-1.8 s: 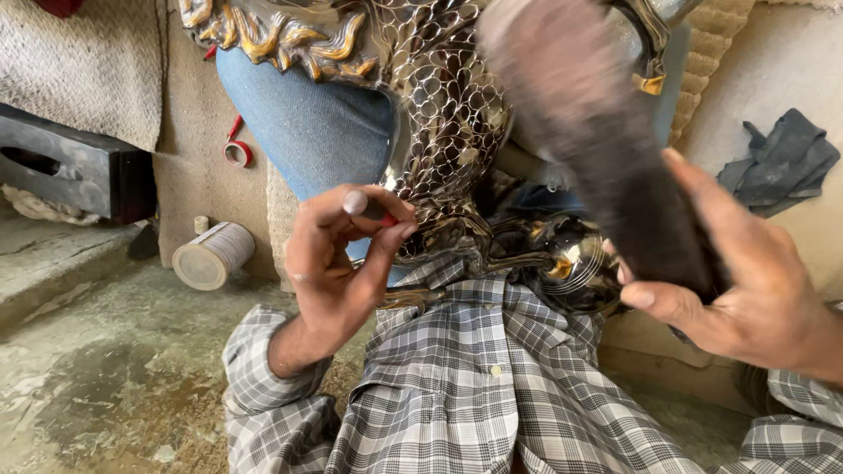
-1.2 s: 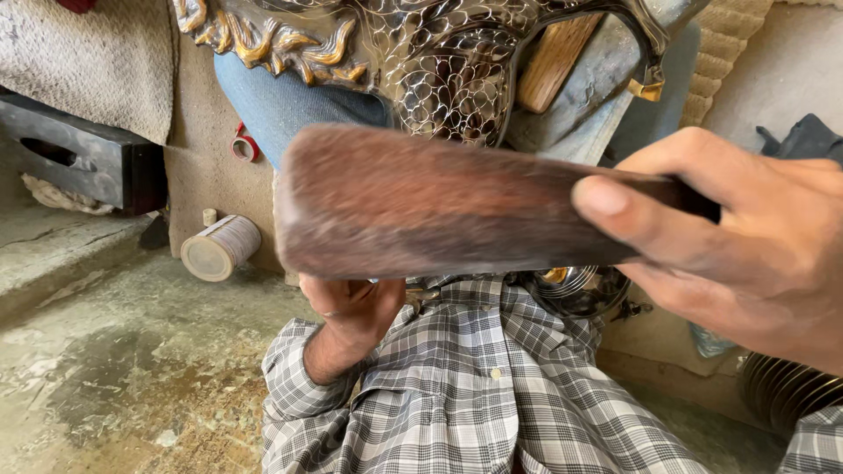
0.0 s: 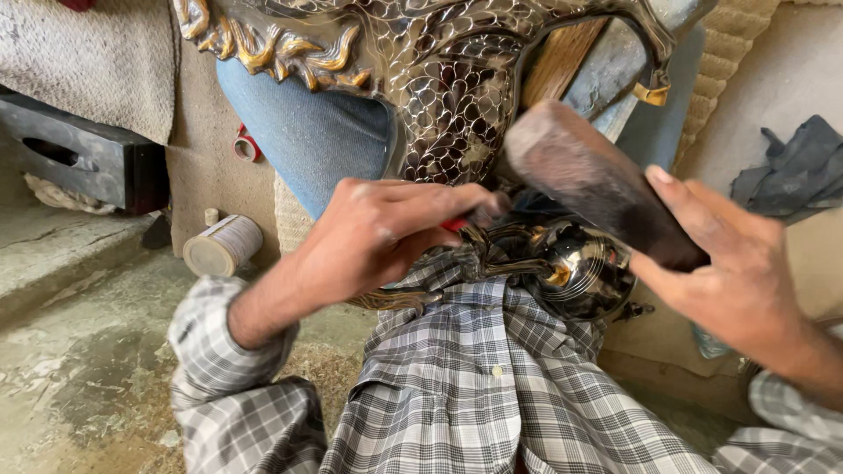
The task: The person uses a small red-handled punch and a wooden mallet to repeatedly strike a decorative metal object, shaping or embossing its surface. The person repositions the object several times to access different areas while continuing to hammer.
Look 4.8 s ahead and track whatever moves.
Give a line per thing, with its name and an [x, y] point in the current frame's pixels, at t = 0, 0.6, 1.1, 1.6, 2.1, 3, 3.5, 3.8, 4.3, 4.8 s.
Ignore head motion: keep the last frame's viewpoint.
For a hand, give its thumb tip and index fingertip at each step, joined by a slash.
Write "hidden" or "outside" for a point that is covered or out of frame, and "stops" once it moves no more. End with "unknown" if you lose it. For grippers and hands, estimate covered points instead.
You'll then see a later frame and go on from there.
dark wooden mallet: [606, 187] [632, 275] [600, 253] [614, 196] [526, 199] [524, 137] [502, 163] [519, 172] [639, 122] [569, 145]
small red-handled punch: [461, 221] [493, 250] [488, 243] [463, 222] [414, 229] [428, 219] [407, 218] [407, 220] [448, 216] [423, 215]
left hand: [455, 228]/[487, 206] [461, 262]/[518, 239] [456, 246]/[520, 218] [441, 230]/[472, 194] [422, 233]/[417, 201] [424, 233]/[436, 191] [419, 225]/[414, 192] [424, 226]/[417, 191] [435, 232]/[459, 181] [432, 226]/[417, 186]
right hand: [626, 247]/[650, 163] [607, 314]/[663, 276] [631, 292]/[675, 257] [634, 256]/[652, 204] [634, 235]/[610, 175] [632, 232]/[626, 128] [616, 226]/[585, 132] [630, 228]/[597, 161] [635, 226]/[673, 143] [649, 229]/[641, 127]

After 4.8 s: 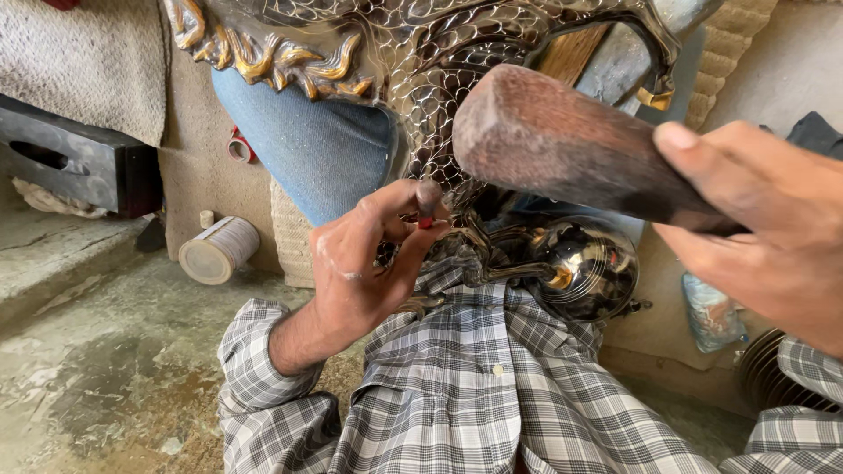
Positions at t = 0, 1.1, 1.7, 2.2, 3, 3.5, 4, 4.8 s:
ornate metal horse statue on a ball: [448, 103] [448, 103] [448, 103] [448, 103] [448, 103] [601, 13] outside [719, 14]
dark wooden mallet: [595, 155] [686, 130] [678, 210] stops
small red-handled punch: [425, 215] [383, 252] [369, 364] [350, 252] [370, 272] [348, 176] hidden hidden
light brown wooden block: [569, 55] [569, 55] [569, 55] [573, 56] [770, 176] stops
left hand: [435, 226]/[420, 185] [414, 263]/[406, 228] [387, 443]/[369, 388] [350, 240]/[353, 241] [361, 242]/[360, 232] [356, 125]/[346, 102] unknown
right hand: [653, 230]/[649, 128] [703, 218]/[735, 158] [672, 207]/[734, 175] outside [696, 44]/outside outside [812, 114]/[787, 96] [504, 228]/[489, 202]

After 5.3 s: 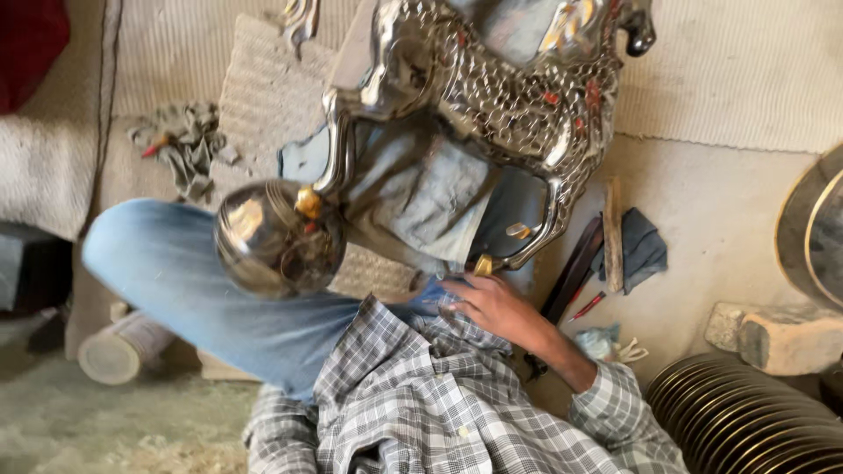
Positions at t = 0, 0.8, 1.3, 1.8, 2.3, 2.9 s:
thin braided cord: hidden hidden hidden hidden [416, 368] [506, 241]
left hand: [329, 272]/[327, 266] [334, 282]/[338, 287] [330, 259]/[328, 247] [379, 302]/[381, 275] [308, 328]/[303, 311] [413, 227]/[375, 220]
right hand: [454, 303]/[446, 279] [497, 275]/[504, 246] [442, 251]/[436, 230] [420, 289]/[406, 276] [457, 380]/[456, 382] [609, 277]/[635, 245]

